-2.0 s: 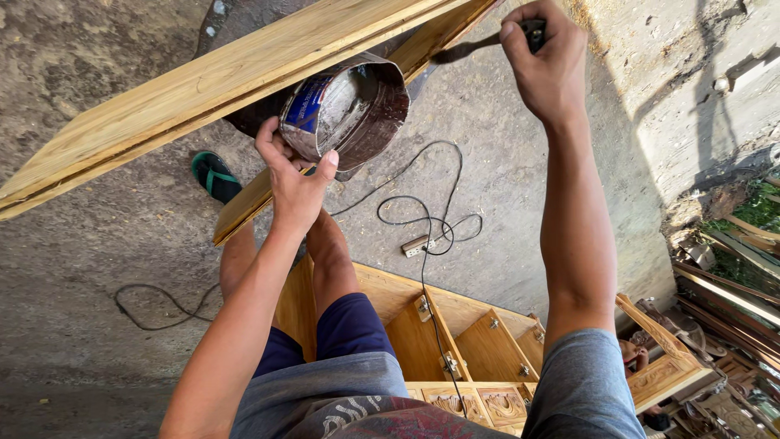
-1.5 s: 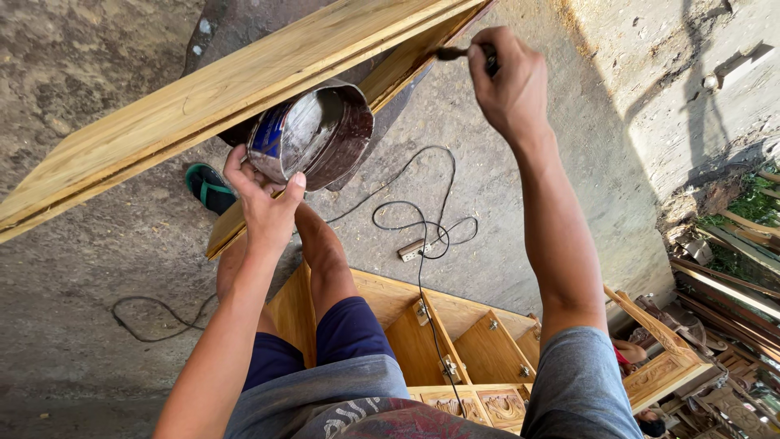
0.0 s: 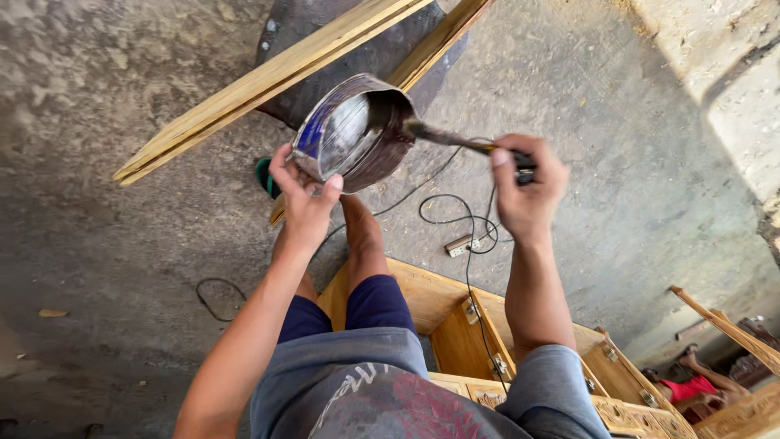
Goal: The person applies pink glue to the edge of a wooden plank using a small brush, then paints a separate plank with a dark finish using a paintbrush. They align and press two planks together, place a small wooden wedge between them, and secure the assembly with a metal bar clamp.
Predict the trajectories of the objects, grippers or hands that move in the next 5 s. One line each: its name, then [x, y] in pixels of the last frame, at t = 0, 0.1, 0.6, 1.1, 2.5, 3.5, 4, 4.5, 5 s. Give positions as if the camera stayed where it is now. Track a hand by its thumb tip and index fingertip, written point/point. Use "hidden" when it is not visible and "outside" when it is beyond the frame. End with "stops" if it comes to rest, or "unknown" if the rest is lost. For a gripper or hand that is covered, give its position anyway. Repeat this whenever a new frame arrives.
cut-open metal can with blue label: [353, 134] [359, 136] [313, 144] [286, 190] [149, 258] [68, 257] stops
small dark paintbrush: [461, 140] [438, 151] [415, 136] [479, 21] [323, 125] [123, 249] [219, 180] [264, 147] [337, 115]
small white lighter: [525, 172] [486, 177] [485, 166] [525, 72] [364, 180] [193, 274] [269, 226] [308, 204] [371, 175]
left hand: [337, 181]/[290, 148] [340, 182]/[290, 147] [293, 200]/[238, 167] [261, 247]/[221, 216] [111, 317]/[87, 280] [53, 314]/[18, 289] [34, 316]/[7, 293] [40, 321]/[16, 297] [39, 324]/[16, 295]
right hand: [503, 147]/[507, 143] [465, 155]/[471, 149] [463, 149]/[462, 139] [517, 50]/[514, 41] [351, 160]/[355, 148] [167, 264]/[171, 251] [248, 215]/[250, 203] [290, 194]/[295, 181] [347, 160]/[350, 150]

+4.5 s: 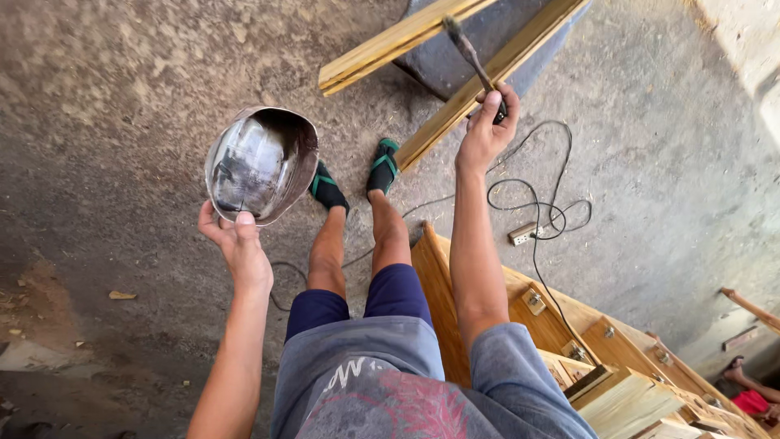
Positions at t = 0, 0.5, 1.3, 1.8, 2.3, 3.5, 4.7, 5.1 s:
cut-open metal can with blue label: [261, 165] [279, 156] [392, 97] [432, 70] [401, 78] [270, 142] [42, 211] outside
small dark paintbrush: [469, 55] [539, 26] [533, 60] [549, 47] outside [457, 69] [123, 197] [49, 203]
small white lighter: [500, 113] [560, 87] [598, 112] [610, 89] [641, 35] [492, 118] [313, 241] [322, 146]
left hand: [248, 218]/[213, 203] [268, 207]/[229, 191] [382, 149]/[318, 128] [419, 119]/[355, 96] [392, 124]/[333, 105] [255, 197]/[212, 182] outside outside
right hand: [486, 102]/[489, 92] [540, 71]/[540, 64] [580, 85]/[581, 77] [595, 70]/[591, 61] [632, 13]/[630, 6] [482, 100]/[483, 92] [313, 238]/[317, 210] [333, 131]/[314, 145]

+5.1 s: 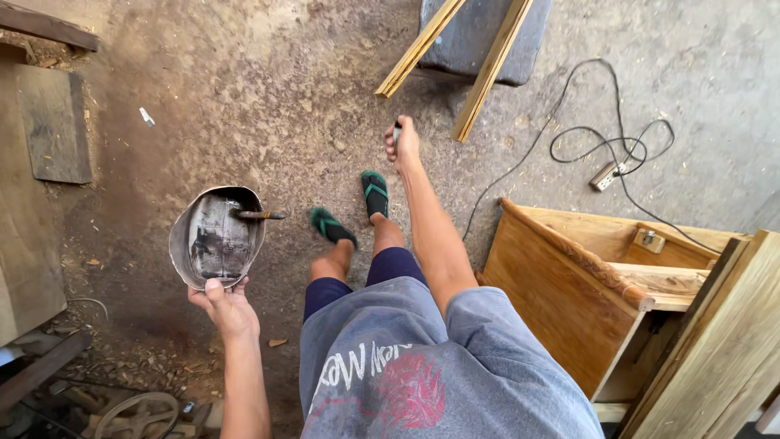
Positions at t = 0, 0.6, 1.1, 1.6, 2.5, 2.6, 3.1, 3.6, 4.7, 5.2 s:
cut-open metal can with blue label: [218, 237] [185, 238] [180, 266] [184, 312] [106, 389] [71, 416] outside outside outside outside
small dark paintbrush: [257, 215] [231, 223] hidden hidden [135, 330] [96, 353] outside outside hidden outside
small white lighter: [396, 133] [423, 161] [460, 158] [459, 152] hidden hidden hidden hidden outside outside
left hand: [212, 285]/[194, 274] [169, 283]/[155, 267] [188, 309]/[178, 280] [192, 356]/[178, 330] [115, 430]/[122, 419] outside outside outside outside outside
right hand: [401, 118]/[391, 134] [436, 144]/[418, 155] [471, 147]/[457, 153] [467, 147]/[455, 156] [385, 293]/[386, 321] [331, 276]/[333, 299] [56, 308]/[87, 312] outside outside outside

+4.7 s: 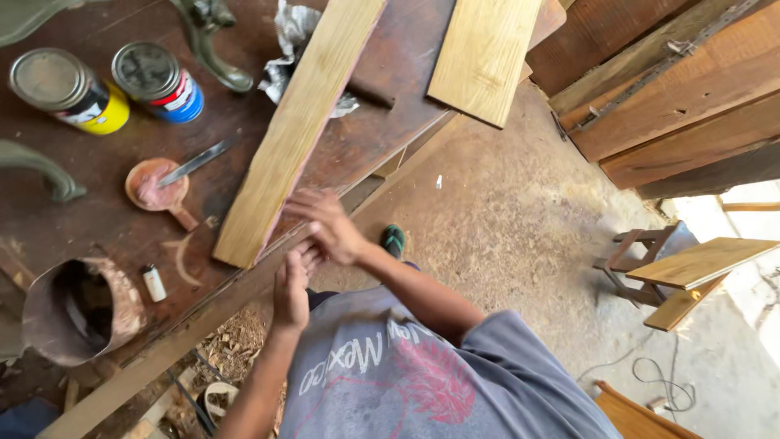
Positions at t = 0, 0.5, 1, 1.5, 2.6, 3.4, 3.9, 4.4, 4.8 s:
narrow wooden plank with pink glued edge: [299, 122] [296, 110] [361, 81] [731, 85] outside outside outside [776, 2] [761, 22]
wide light wooden board: [487, 49] [487, 49] [487, 49] [487, 49] outside [546, 50] outside outside outside
left hand: [282, 250]/[305, 230] [270, 125]/[257, 141] [346, 109]/[325, 118] [670, 130]/[667, 129] [492, 81]/[495, 79] [569, 115]/[538, 118] unknown
right hand: [313, 225]/[290, 206] [559, 176]/[552, 173] [600, 163]/[592, 158] [697, 120]/[669, 114] outside outside outside outside outside

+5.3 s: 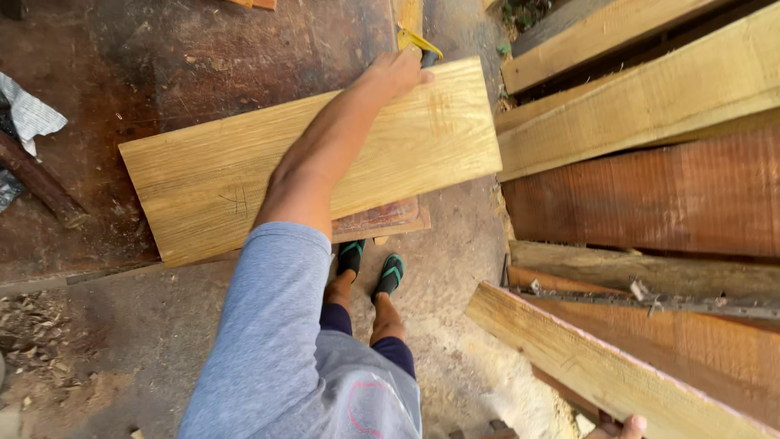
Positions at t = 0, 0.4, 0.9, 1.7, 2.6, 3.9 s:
narrow wooden plank with pink glued edge: [615, 378] [600, 374] [483, 293] [341, 293] [366, 276] [346, 254]
wide light wooden board: [317, 159] [323, 154] [310, 195] stops
left hand: [430, 79]/[412, 65] [306, 117]/[308, 86] [126, 303]/[118, 289] [177, 336]/[182, 317] [200, 320]/[209, 307] [195, 298]/[208, 299]
right hand: [632, 408]/[662, 398] [621, 409]/[651, 390] [470, 318]/[493, 293] [358, 299]/[359, 278] [392, 287]/[391, 266] [378, 258]/[382, 243]

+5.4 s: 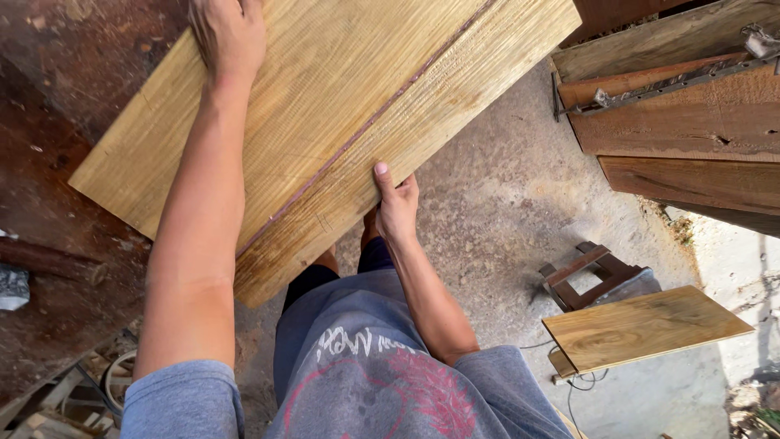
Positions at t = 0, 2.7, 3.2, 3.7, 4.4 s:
narrow wooden plank with pink glued edge: [408, 140] [377, 151] [352, 150] [316, 160] [316, 160]
wide light wooden board: [299, 104] hidden hidden hidden [217, 83]
right hand: [383, 165]/[387, 150] [334, 191]/[341, 179] [292, 197]/[299, 200] [283, 212]/[299, 223] outside

